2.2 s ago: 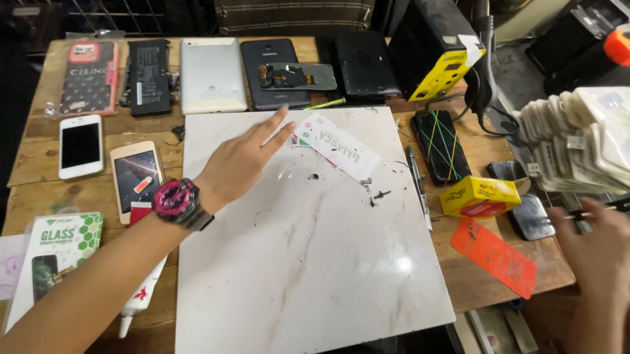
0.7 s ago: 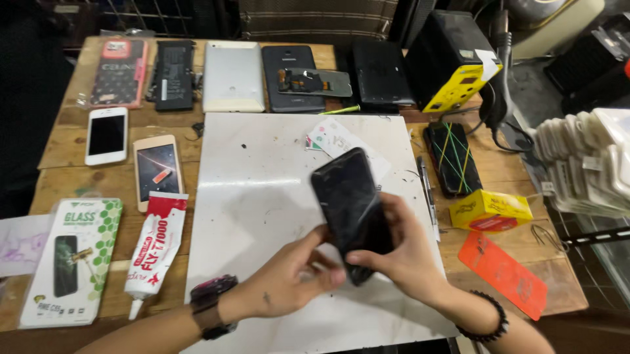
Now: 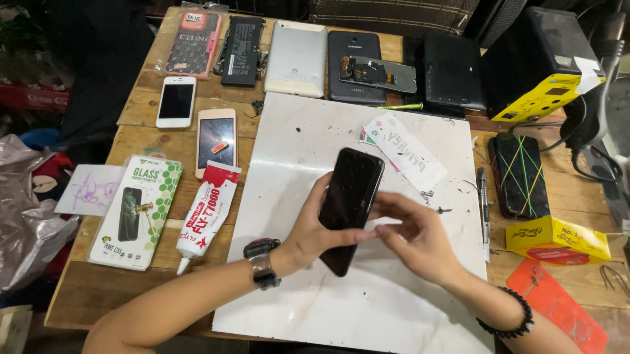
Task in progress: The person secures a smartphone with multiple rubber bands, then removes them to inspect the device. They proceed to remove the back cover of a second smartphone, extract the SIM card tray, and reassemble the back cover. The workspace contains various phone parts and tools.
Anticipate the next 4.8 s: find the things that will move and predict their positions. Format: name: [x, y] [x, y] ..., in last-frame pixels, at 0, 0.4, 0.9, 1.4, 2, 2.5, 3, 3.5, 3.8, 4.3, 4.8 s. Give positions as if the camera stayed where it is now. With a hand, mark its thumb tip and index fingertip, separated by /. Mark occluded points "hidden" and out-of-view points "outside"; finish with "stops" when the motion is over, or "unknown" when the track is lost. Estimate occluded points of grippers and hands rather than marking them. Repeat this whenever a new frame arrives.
light blue smartphone: [349, 209] [343, 211] [340, 219] [335, 221] [353, 248] [362, 252] [367, 241] [343, 204] [349, 220] [345, 217] [341, 211]
black phone case: [349, 211] [343, 211] [340, 219] [335, 221] [355, 250] [364, 254] [369, 244] [343, 204] [349, 220] [345, 212] [341, 206]
left hand: [362, 234]/[347, 175] [326, 208]/[380, 209] [329, 213]/[383, 212] [330, 219]/[374, 216] [353, 275]/[368, 217] [361, 289]/[373, 217] [370, 285]/[363, 199] [337, 223]/[334, 165] [348, 232]/[348, 182] [339, 227]/[351, 187] [334, 228]/[347, 181]
right hand: [376, 228]/[368, 197] [392, 199]/[396, 144] [374, 195]/[369, 159] [371, 194]/[368, 163] [388, 216]/[393, 202] [398, 236]/[401, 220] [402, 228]/[399, 208] [404, 211]/[384, 185] [406, 204]/[385, 186] [407, 220]/[388, 193] [396, 217]/[371, 179]

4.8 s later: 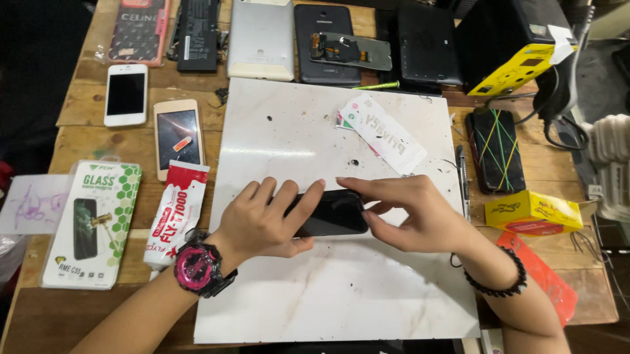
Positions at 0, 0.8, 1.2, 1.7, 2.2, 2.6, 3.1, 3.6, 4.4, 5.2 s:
light blue smartphone: [313, 213] [314, 214] [314, 220] [310, 231] [306, 210] [305, 199] [292, 196] [308, 199] [322, 207] [333, 204]
black phone case: [313, 208] [317, 207] [317, 212] [314, 221] [308, 208] [310, 195] [296, 194] [311, 196] [325, 200] [337, 197]
left hand: [309, 230]/[317, 181] [300, 231]/[315, 183] [298, 228]/[321, 188] [304, 222]/[330, 204] [324, 219]/[345, 215] [281, 182]/[331, 180] [332, 224]/[256, 130] [348, 233]/[271, 144] [348, 247]/[317, 166] [334, 230]/[338, 176]
right hand: [370, 216]/[341, 178] [363, 213]/[338, 188] [368, 218]/[346, 200] [375, 223]/[349, 216] [366, 238]/[325, 212] [353, 226]/[339, 211] [333, 236]/[316, 208] [329, 241]/[327, 190] [339, 229]/[347, 195] [371, 217]/[368, 198]

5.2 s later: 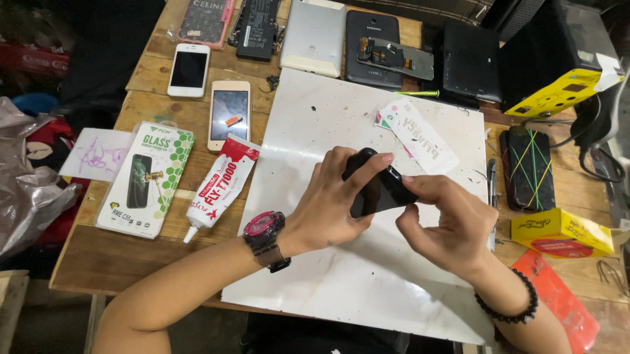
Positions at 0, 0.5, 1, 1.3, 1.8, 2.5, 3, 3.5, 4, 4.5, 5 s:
light blue smartphone: [377, 185] [388, 194] [379, 206] [386, 211] [396, 213] [402, 229] [342, 148] [292, 185] [297, 198] [366, 213] [400, 226]
black phone case: [382, 179] [400, 189] [392, 202] [402, 206] [414, 208] [426, 196] [479, 191] outside [602, 171] stops
left hand: [371, 214]/[389, 156] [368, 217]/[412, 169] [365, 219]/[423, 172] [368, 226]/[432, 177] [376, 219]/[431, 185] [391, 246]/[446, 213] [331, 161]/[384, 96] [288, 179]/[328, 157] [302, 189]/[338, 170] [380, 188]/[421, 205] [442, 215]/[445, 204]
right hand: [413, 202]/[414, 182] [427, 209]/[422, 174] [434, 228]/[421, 186] [444, 222]/[431, 188] [460, 219]/[441, 193] [461, 203]/[440, 186] [510, 193]/[493, 170] outside outside [586, 222]/[569, 227] [469, 218]/[472, 198]

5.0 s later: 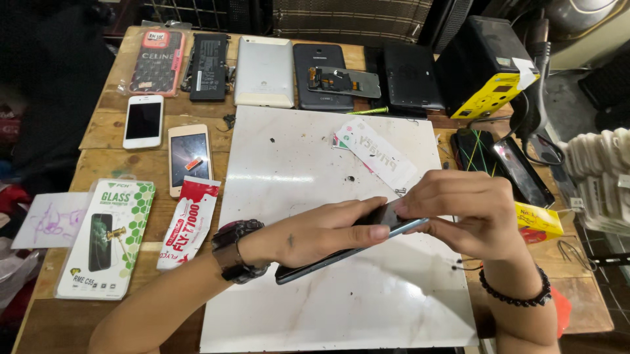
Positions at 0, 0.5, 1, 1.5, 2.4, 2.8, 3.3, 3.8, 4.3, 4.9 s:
light blue smartphone: [352, 244] [362, 237] [355, 237] [388, 225] [373, 182] [384, 184] [389, 199] [465, 124] [371, 200] [357, 224]
left hand: [382, 229]/[393, 215] [369, 260]/[372, 196] [375, 241]/[372, 192] [329, 174]/[338, 163] [336, 180]/[338, 200] [315, 150]/[326, 157] [319, 160]/[308, 161] [277, 140]/[279, 141] [69, 126]/[107, 133] outside/[5, 226]
right hand: [411, 226]/[408, 208] [424, 221]/[419, 206] [389, 231]/[393, 220] [445, 214]/[451, 205] [406, 179]/[391, 185] [429, 200]/[445, 192] [448, 226]/[467, 210] [502, 141]/[517, 144] [393, 192]/[395, 185] [382, 225]/[381, 211]

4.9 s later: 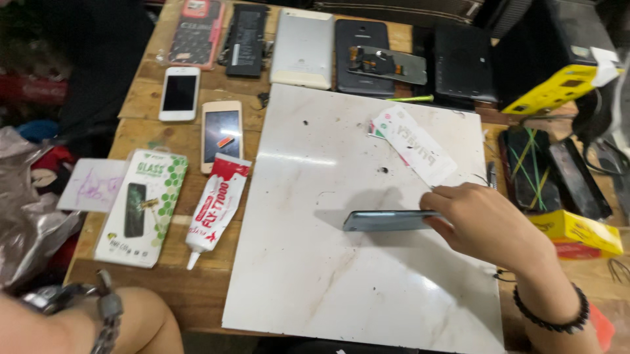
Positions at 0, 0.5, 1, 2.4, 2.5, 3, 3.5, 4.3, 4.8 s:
light blue smartphone: [396, 220] [384, 222] [364, 228] [375, 257] stops
left hand: [48, 230]/[63, 195] [231, 251]/[213, 201] [336, 293]/[337, 238] [338, 265]/[376, 245] [336, 266]/[378, 248] [340, 259]/[369, 244] [350, 263]/[367, 245] [350, 265]/[369, 248] [352, 268]/[369, 251]
right hand: [423, 224]/[424, 209] [410, 226]/[409, 214] [412, 244]/[397, 232] [397, 273]/[392, 256] [400, 274]/[396, 257] [553, 284]/[544, 274] outside outside outside

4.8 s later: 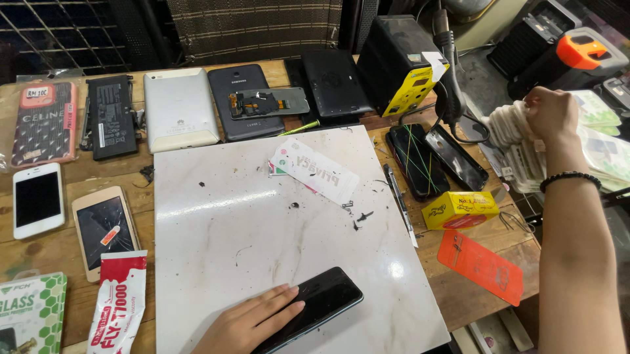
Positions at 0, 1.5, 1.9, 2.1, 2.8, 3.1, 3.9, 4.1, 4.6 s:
light blue smartphone: [308, 309] [388, 152] [358, 183] [350, 181] [317, 241] [320, 261] [314, 283] [312, 285] [309, 283]
translucent white plastic box: hidden hidden [565, 102] [564, 86] [521, 110] [451, 237] [355, 344] stops
left hand: [286, 329]/[299, 301] [373, 152]/[367, 131] [343, 179]/[337, 166] [332, 178]/[325, 167] [303, 243]/[302, 219] [321, 282]/[326, 252] [282, 315]/[315, 307] [282, 317]/[314, 307] [275, 315]/[310, 302]
right hand: [530, 94]/[523, 97] [533, 104]/[529, 102] [576, 70]/[574, 67] [582, 62]/[575, 54] [604, 41]/[597, 38] [507, 188]/[504, 185] [382, 297]/[387, 293] [377, 297]/[380, 298] [372, 302]/[379, 300]

